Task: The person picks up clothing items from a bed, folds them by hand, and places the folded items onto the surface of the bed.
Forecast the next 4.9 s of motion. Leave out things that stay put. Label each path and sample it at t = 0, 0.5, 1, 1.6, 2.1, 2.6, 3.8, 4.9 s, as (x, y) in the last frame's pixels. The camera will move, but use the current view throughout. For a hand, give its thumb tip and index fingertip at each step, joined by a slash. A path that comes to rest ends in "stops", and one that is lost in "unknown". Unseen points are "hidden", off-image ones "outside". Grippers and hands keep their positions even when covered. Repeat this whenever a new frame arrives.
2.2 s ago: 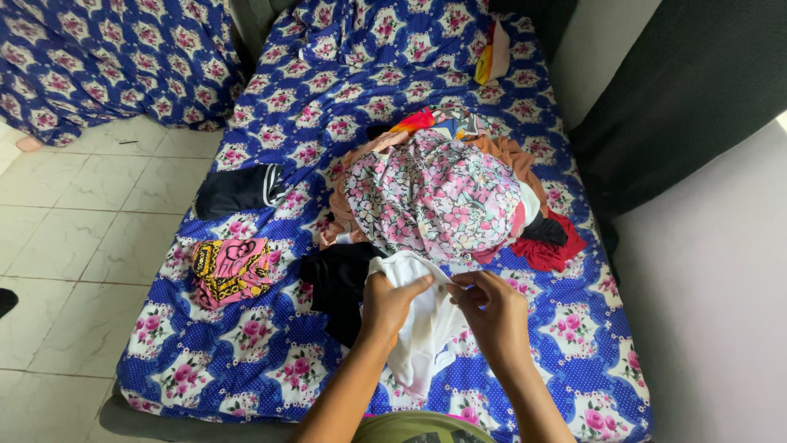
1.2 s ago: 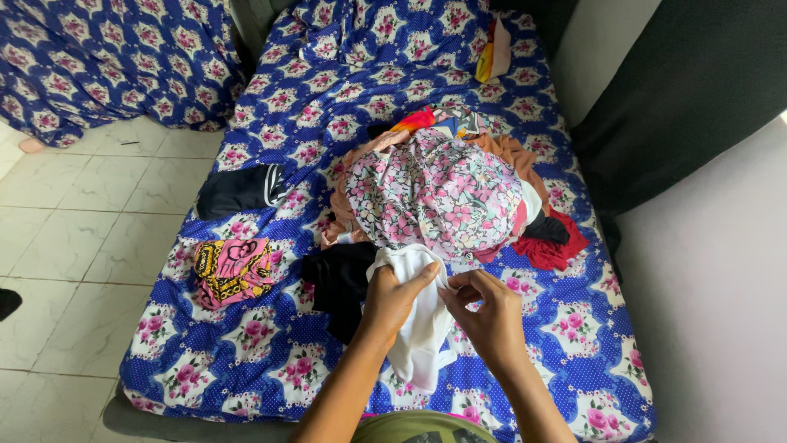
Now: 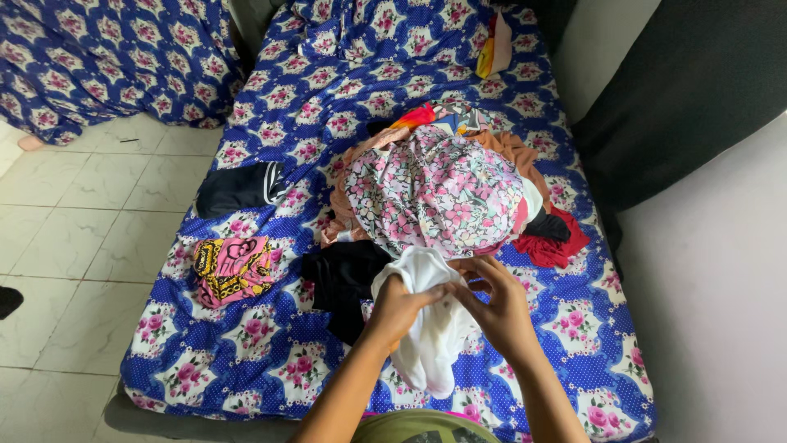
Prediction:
white garment with buttons: (428, 316) (418, 306) (424, 306) (418, 297) (427, 306) (425, 303) (423, 313) (426, 313)
left hand: (444, 288)/(437, 271) (424, 268)/(418, 267) (435, 278)/(427, 268) (438, 283)/(427, 276) (445, 285)/(442, 277) (435, 290)/(431, 274) (431, 281)/(431, 269) (436, 274)/(431, 271)
right hand: (451, 286)/(454, 264) (464, 289)/(463, 281) (454, 284)/(456, 272) (448, 286)/(456, 274) (455, 290)/(465, 283) (462, 289)/(465, 274) (460, 290)/(464, 282) (453, 294)/(455, 286)

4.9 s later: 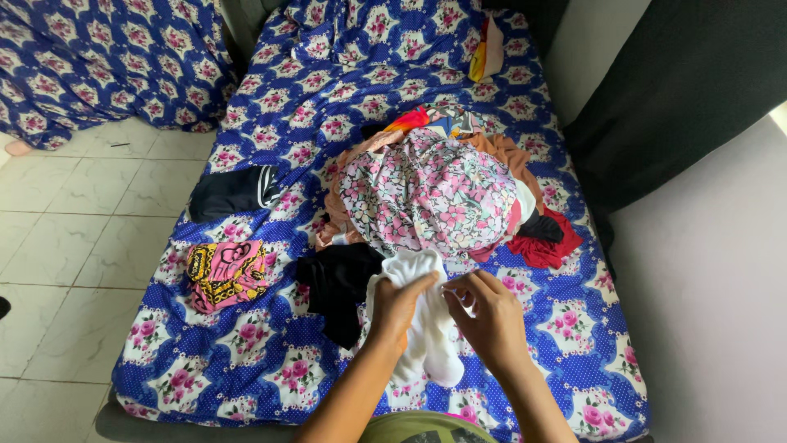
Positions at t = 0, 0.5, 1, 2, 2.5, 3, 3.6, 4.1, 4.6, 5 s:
white garment with buttons: (423, 314) (420, 297) (421, 299) (420, 301) (414, 290) (425, 301) (420, 297) (418, 292) (434, 298) (454, 297)
left hand: (433, 275)/(427, 271) (411, 263)/(416, 262) (408, 262)/(411, 260) (411, 255)/(408, 249) (410, 253)/(408, 253) (408, 256)/(411, 253) (421, 257)/(415, 277) (418, 255)/(410, 275) (426, 293)/(399, 298) (452, 288)/(434, 268)
right hand: (449, 295)/(452, 286) (459, 280)/(462, 272) (458, 282)/(459, 273) (460, 285)/(459, 273) (443, 293)/(452, 280) (454, 283)/(457, 271) (446, 293)/(454, 277) (447, 292)/(453, 280) (462, 265)/(467, 261) (452, 254)/(457, 253)

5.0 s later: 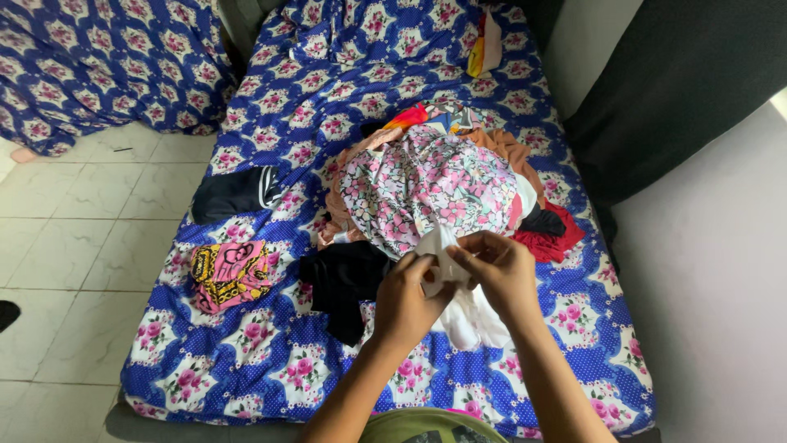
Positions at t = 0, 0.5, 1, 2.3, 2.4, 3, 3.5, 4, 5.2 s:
white garment with buttons: (456, 293) (437, 272) (513, 277) (413, 277) (415, 276) (403, 249) (444, 291) (455, 308) (434, 299)
left hand: (455, 284)/(436, 264) (387, 267)/(382, 250) (379, 257)/(381, 256) (372, 228)/(389, 227) (371, 226)/(389, 225) (342, 213)/(375, 202) (446, 264)/(436, 230) (460, 284)/(457, 277) (414, 269)/(411, 248)
right hand: (454, 249)/(459, 249) (504, 236)/(502, 235) (539, 245)/(537, 245) (457, 266)/(458, 252) (451, 274)/(458, 253) (491, 231)/(497, 213) (475, 253)/(473, 250) (487, 275)/(482, 252) (446, 276)/(459, 271)

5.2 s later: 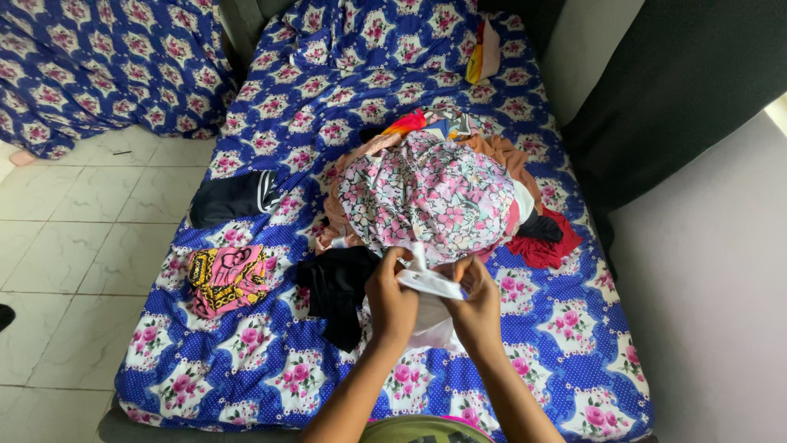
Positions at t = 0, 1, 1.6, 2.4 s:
left hand: (410, 275)/(408, 255) (414, 269)/(427, 258) (426, 276)/(428, 266) (405, 264)/(411, 258)
right hand: (442, 282)/(455, 277) (448, 278)/(448, 265) (461, 270)/(463, 265) (457, 272)/(442, 278)

